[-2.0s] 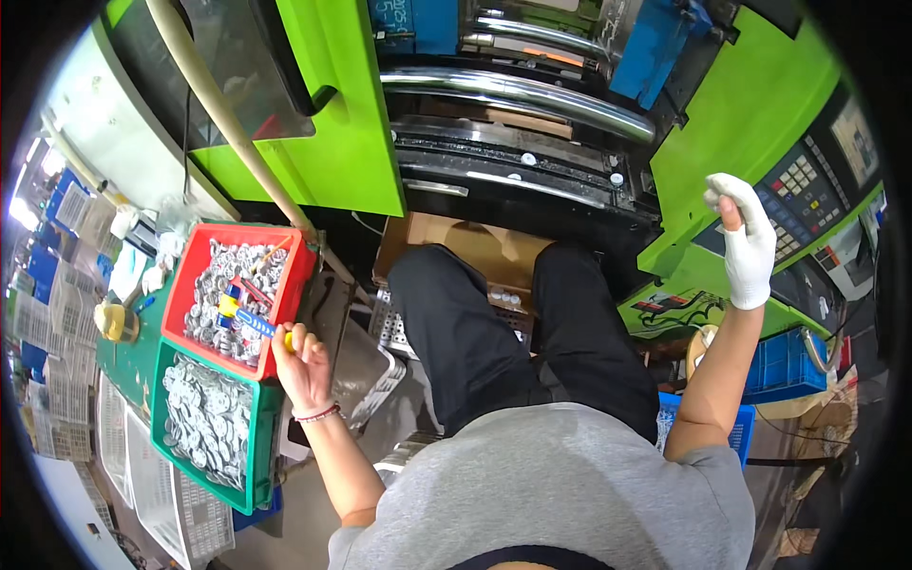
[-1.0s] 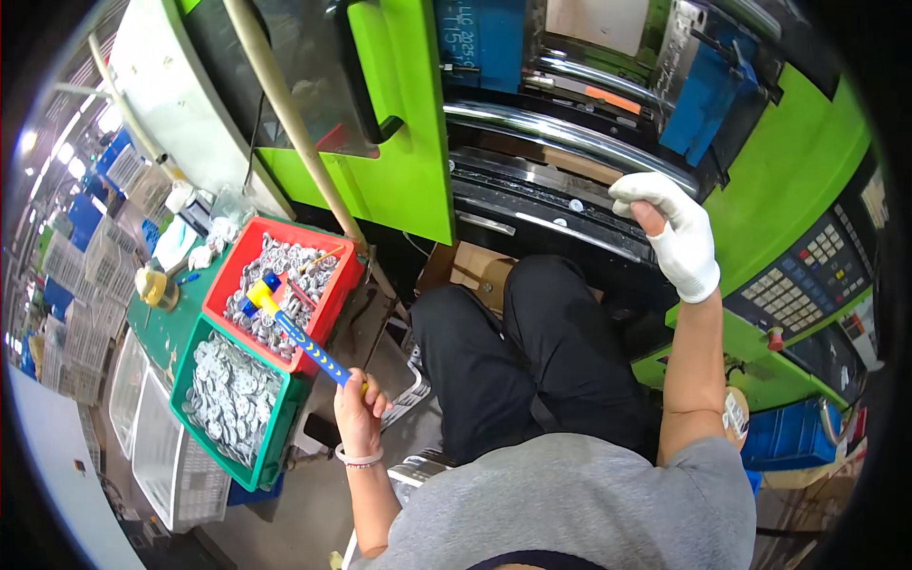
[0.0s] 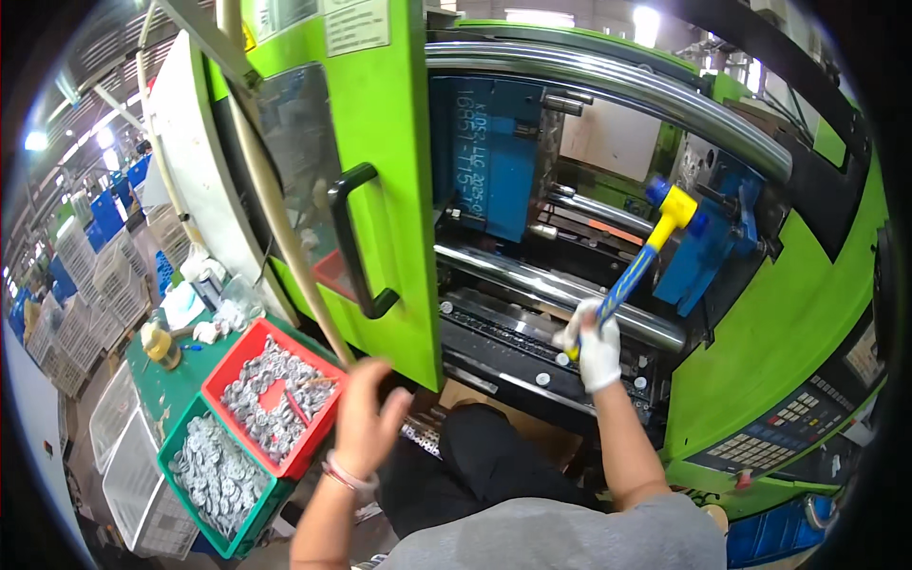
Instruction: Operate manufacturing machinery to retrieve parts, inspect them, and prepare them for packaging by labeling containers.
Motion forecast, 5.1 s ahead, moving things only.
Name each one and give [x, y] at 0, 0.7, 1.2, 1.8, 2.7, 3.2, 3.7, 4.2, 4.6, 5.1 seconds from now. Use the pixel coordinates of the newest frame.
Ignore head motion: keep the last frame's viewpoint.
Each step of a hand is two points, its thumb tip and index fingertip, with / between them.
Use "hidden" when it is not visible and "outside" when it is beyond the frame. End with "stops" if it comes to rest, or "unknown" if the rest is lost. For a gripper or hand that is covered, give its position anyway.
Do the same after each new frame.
blue and yellow mallet: [631, 274] [621, 182] [561, 171] [559, 173] [621, 174] [606, 172] [618, 181] [617, 208] [596, 198] [600, 188]
green sliding machine door: [331, 185] [257, 176] [236, 193] [246, 187] [229, 206] [232, 199] [261, 189] [275, 198] [268, 197] [248, 243]
left hand: [407, 398]/[387, 362] [335, 223]/[335, 241] [328, 226]/[331, 241] [330, 223]/[333, 241] [322, 231]/[324, 241] [325, 227]/[331, 241] [329, 228]/[331, 243] [335, 224]/[337, 239] [335, 225]/[339, 246] [321, 230]/[330, 244]
right hand: [586, 309]/[575, 321] [614, 195]/[584, 197] [575, 182]/[551, 197] [553, 183]/[534, 204] [605, 182]/[585, 192] [594, 179]/[576, 193] [608, 200]/[585, 211] [597, 213]/[576, 224] [588, 211]/[568, 226] [598, 195]/[578, 207]

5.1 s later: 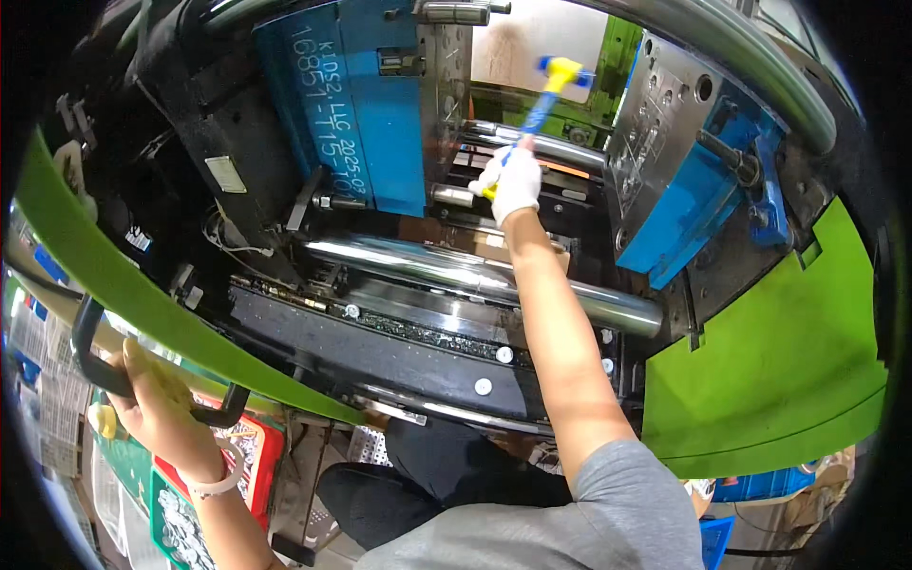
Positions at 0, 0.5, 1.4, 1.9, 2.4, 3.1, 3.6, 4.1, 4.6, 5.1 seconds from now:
blue and yellow mallet: [530, 125] [536, 132] [506, 128] [467, 173] [481, 175] [555, 145] [544, 171] [540, 165] [515, 179] [542, 444]
green sliding machine door: [121, 313] [114, 310] [109, 274] [128, 250] [124, 250] [107, 294] [117, 273] [119, 270] [108, 270] [247, 288]
left hand: [127, 349]/[143, 361] [127, 348]/[143, 362] [130, 343]/[143, 361] [137, 334]/[150, 353] [138, 334]/[151, 358] [131, 345]/[141, 360] [132, 341]/[145, 356] [136, 342]/[146, 356] [145, 349]/[147, 350] [160, 345]/[151, 316]
right hand: [528, 135]/[500, 156] [527, 147]/[504, 170] [506, 139]/[483, 164] [463, 190]/[442, 211] [480, 187]/[455, 209] [536, 150]/[505, 163] [530, 184]/[495, 197] [529, 176]/[500, 189] [508, 194]/[488, 212] [544, 480]/[537, 480]

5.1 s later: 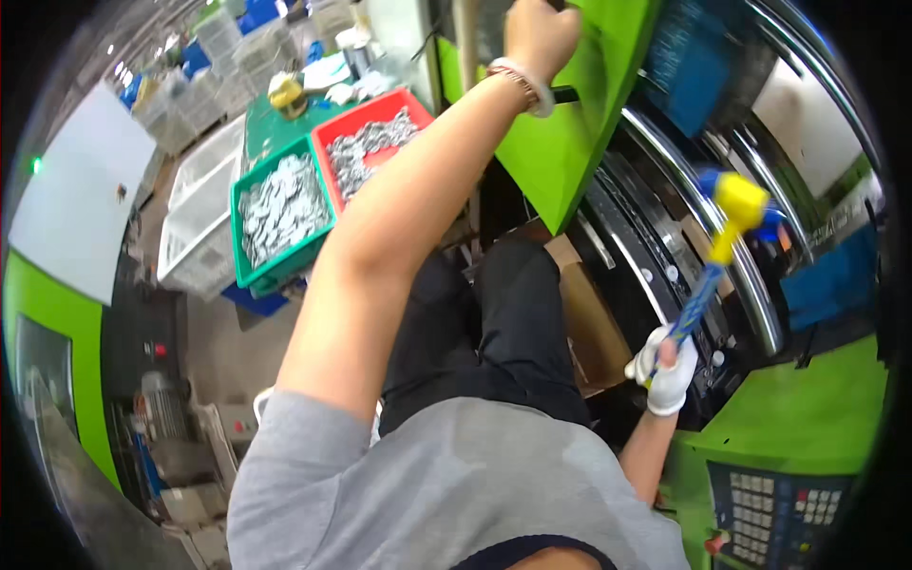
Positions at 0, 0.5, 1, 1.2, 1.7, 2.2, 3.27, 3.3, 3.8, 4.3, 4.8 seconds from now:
blue and yellow mallet: [701, 292] [547, 365] [570, 299] [583, 303] [493, 178] [371, 156] [370, 185] stops
green sliding machine door: [534, 78] [595, 141] [678, 222] [721, 198] [661, 187] stops
left hand: outside [761, 180]/[744, 143] [812, 446]/[833, 393] [772, 489]/[817, 415] [188, 466]/[157, 422] [179, 543]/[182, 552] [393, 248]/[396, 245] [392, 247]/[395, 244] [397, 252]/[399, 248] [396, 257]/[399, 251] [402, 247]/[403, 245]
right hand: [671, 338]/[654, 346] [572, 411]/[578, 410] [601, 425]/[600, 424] [606, 382]/[604, 381] [508, 223]/[511, 240] [383, 163]/[383, 171] [582, 367]/[589, 367] [583, 368]/[590, 368] [567, 345]/[572, 346] [532, 277]/[536, 277] [552, 256]/[550, 255]

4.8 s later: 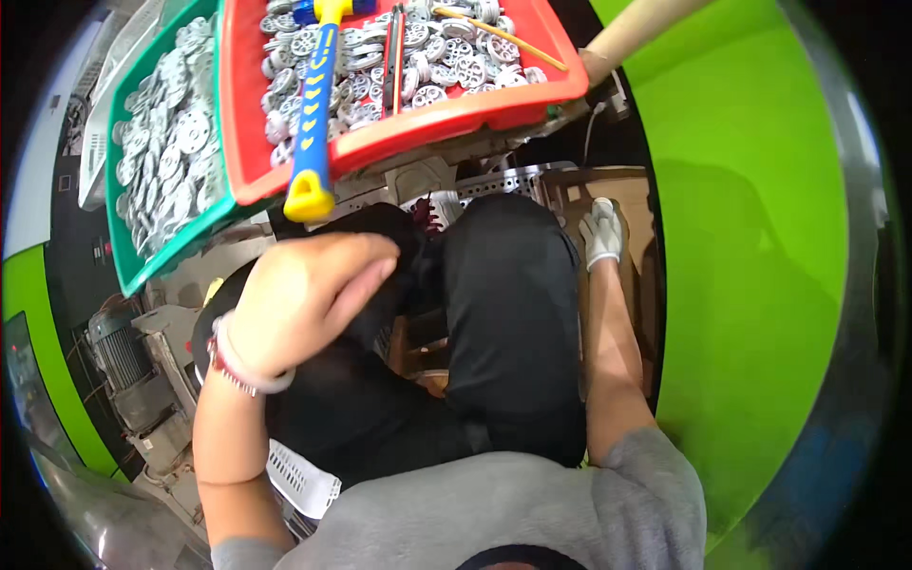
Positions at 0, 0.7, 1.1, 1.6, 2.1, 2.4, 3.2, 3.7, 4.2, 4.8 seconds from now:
grey plastic disc: hidden [338, 508] [319, 510] [317, 509] [317, 490] [326, 499] [327, 492] [349, 456] hidden hidden
grey plastic disc: hidden [358, 513] [367, 530] [371, 519] [340, 499] [337, 499] [341, 494] [352, 454] hidden hidden
left hand: [381, 271]/[383, 257] [346, 518]/[328, 511] [320, 523]/[302, 500] [252, 469]/[299, 495] [254, 482]/[310, 444] [290, 556]/[285, 424] [338, 505]/[315, 467] [338, 452]/[342, 446] [304, 444]/[293, 434] [200, 380]/[182, 347]
right hand: [600, 207]/[596, 200] [367, 515]/[340, 498] [376, 537]/[360, 521] [398, 515]/[384, 537] [352, 502]/[344, 464] [349, 515]/[334, 468] [358, 492]/[343, 500] [455, 390]/[429, 382] [666, 311]/[663, 275] [569, 336]/[574, 342]

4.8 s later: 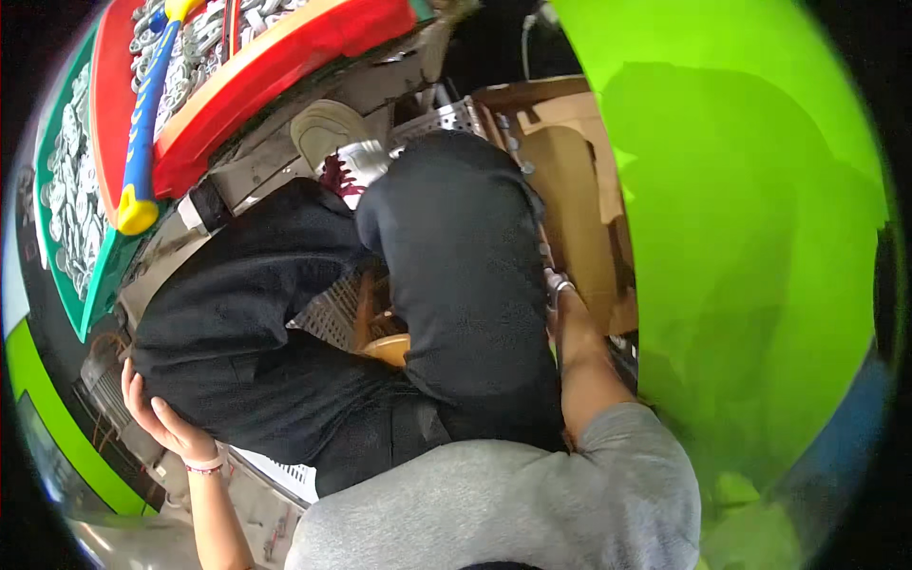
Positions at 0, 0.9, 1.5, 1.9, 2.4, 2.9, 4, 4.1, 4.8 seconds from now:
handful of small grey plastic wheels: hidden hidden hidden hidden hidden hidden [299, 562] [294, 566] [310, 461]
small grey plastic wheel: hidden hidden hidden hidden hidden hidden [275, 562] [271, 564] [186, 443]
left hand: [153, 401]/[132, 372] [160, 418]/[137, 387] [162, 419]/[141, 393] [164, 416]/[144, 392] [166, 411]/[145, 386] [164, 409]/[143, 381] outside/[230, 564] outside/[230, 566] [199, 441]/[183, 434]
right hand: [546, 271]/[553, 277] [511, 160]/[521, 159] [505, 155]/[514, 154] [510, 158]/[518, 156] [502, 137]/[510, 133] [510, 120]/[516, 117] [316, 568]/[240, 537] outside/[244, 534] [273, 487]/[209, 366]

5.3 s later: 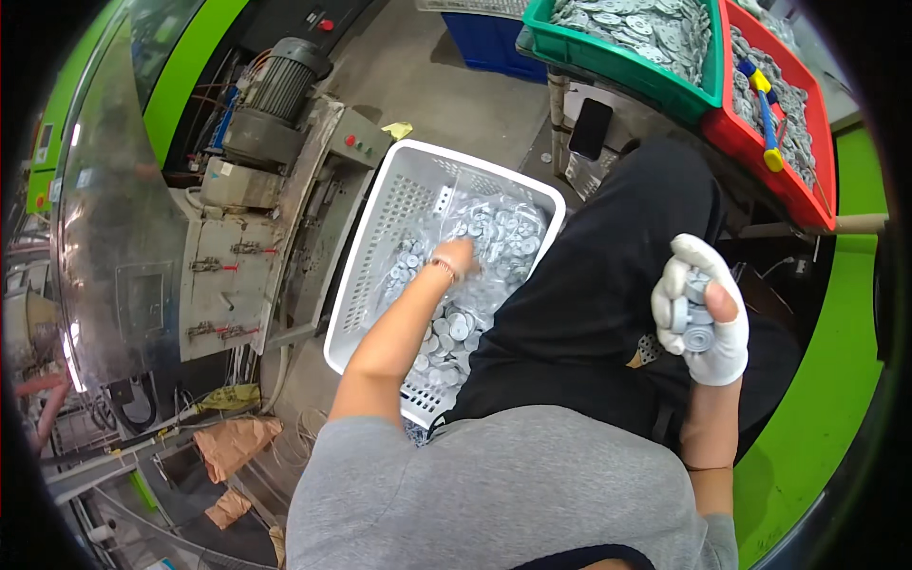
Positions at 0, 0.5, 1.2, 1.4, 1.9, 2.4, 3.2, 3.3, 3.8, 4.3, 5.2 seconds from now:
handful of small grey plastic wheels: [693, 311] [612, 308] [618, 316] [640, 323] [661, 349] [659, 347] [663, 349] [663, 350] [664, 355] [665, 331] [697, 332]
small grey plastic wheel: hidden hidden [606, 300] [600, 287] [648, 306] [659, 303] [659, 304] [661, 303] [654, 299] [475, 233] hidden
left hand: [476, 266]/[468, 251] [521, 249]/[516, 227] [607, 322]/[610, 269] [589, 311]/[606, 262] [632, 340]/[653, 275] [636, 320]/[677, 285] [632, 317]/[677, 289] [631, 316]/[677, 289] [638, 319]/[664, 267] [482, 233]/[470, 218] [660, 296]/[657, 290]
right hand: [722, 287]/[674, 236] [586, 325]/[585, 247] [606, 317]/[615, 248] [622, 313]/[620, 273] [675, 315]/[639, 300] [670, 309]/[641, 289] [672, 313]/[642, 292] [673, 313]/[642, 291] [677, 312]/[639, 295] [682, 280]/[641, 277] [706, 301]/[675, 277]

